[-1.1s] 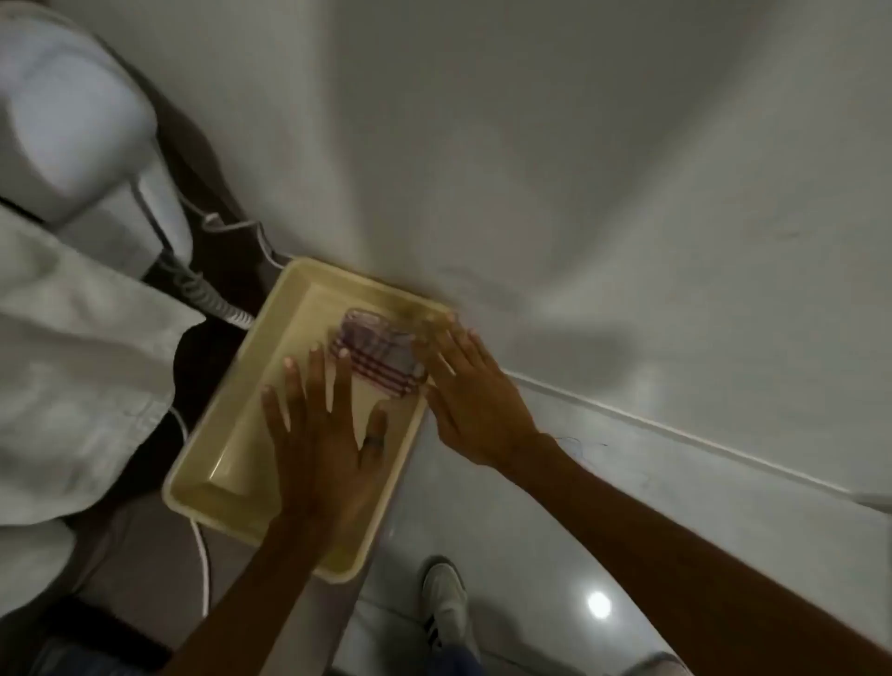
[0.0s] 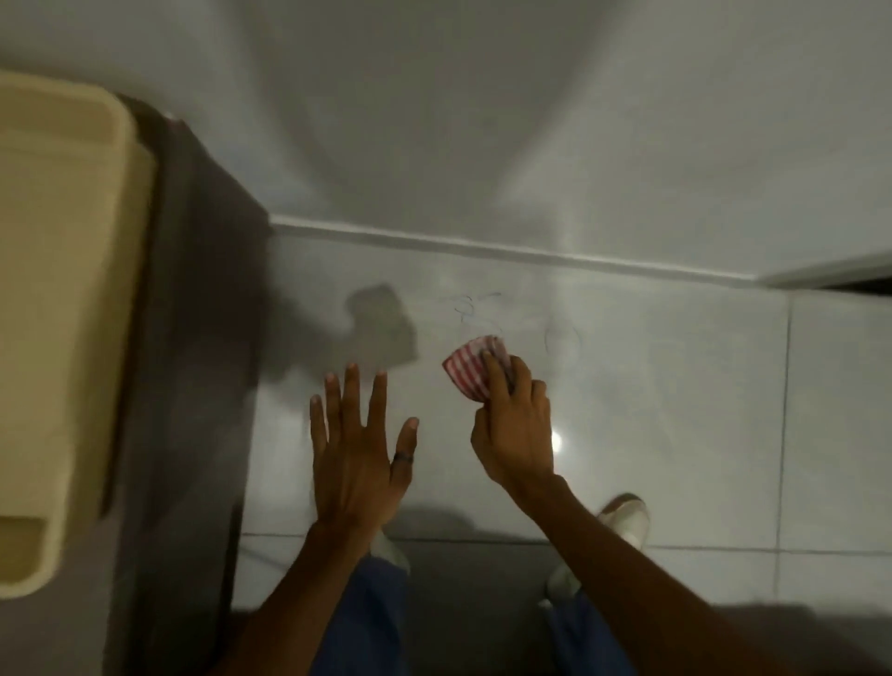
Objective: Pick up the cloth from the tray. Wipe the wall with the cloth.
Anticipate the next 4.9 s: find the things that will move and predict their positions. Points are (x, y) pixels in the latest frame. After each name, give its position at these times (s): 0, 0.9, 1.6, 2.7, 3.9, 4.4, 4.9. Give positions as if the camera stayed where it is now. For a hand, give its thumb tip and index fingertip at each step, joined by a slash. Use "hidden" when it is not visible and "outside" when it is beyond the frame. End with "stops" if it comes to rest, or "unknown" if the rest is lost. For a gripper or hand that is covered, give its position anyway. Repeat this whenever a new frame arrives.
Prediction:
red and white striped cloth: (477, 367) (592, 319) (564, 305) (446, 328) (575, 350) (476, 290) (453, 342)
left hand: (411, 419)/(373, 369) (448, 379)/(435, 350) (448, 378)/(433, 348) stops
right hand: (485, 409)/(492, 355) (582, 325)/(603, 302) (547, 311)/(571, 288) (444, 351)/(442, 320) (559, 360)/(584, 339) (463, 305)/(478, 274) (448, 366)/(449, 334)

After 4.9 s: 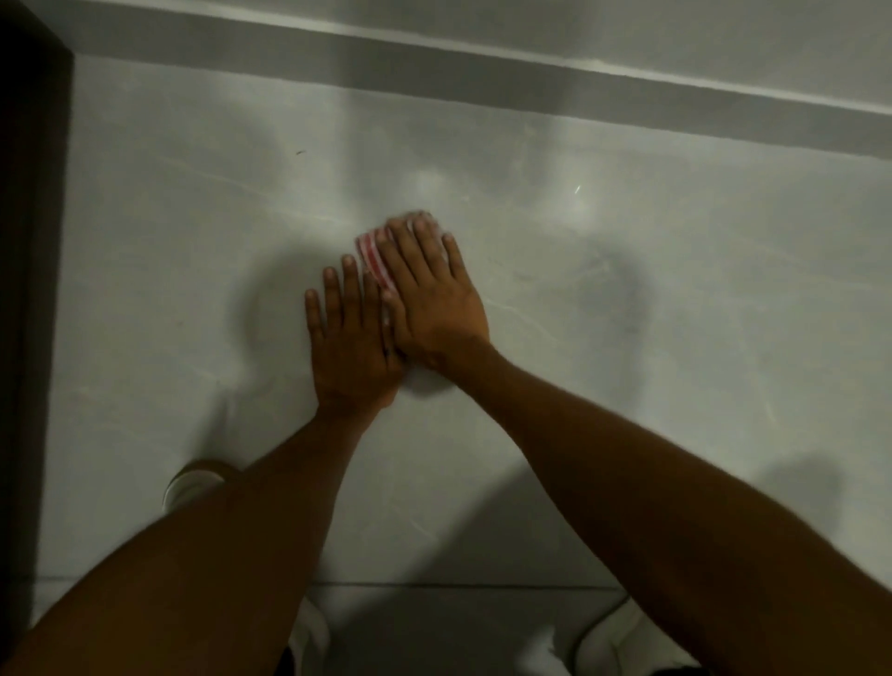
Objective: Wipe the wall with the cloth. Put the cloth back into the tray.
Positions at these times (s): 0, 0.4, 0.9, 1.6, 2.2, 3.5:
red and white striped cloth: (397, 248) (435, 337) (396, 125) (594, 223) (564, 269) hidden
right hand: (386, 288)/(390, 234) (424, 376)/(417, 325) (373, 151)/(396, 97) (575, 251)/(597, 203) (527, 306)/(567, 255) unknown

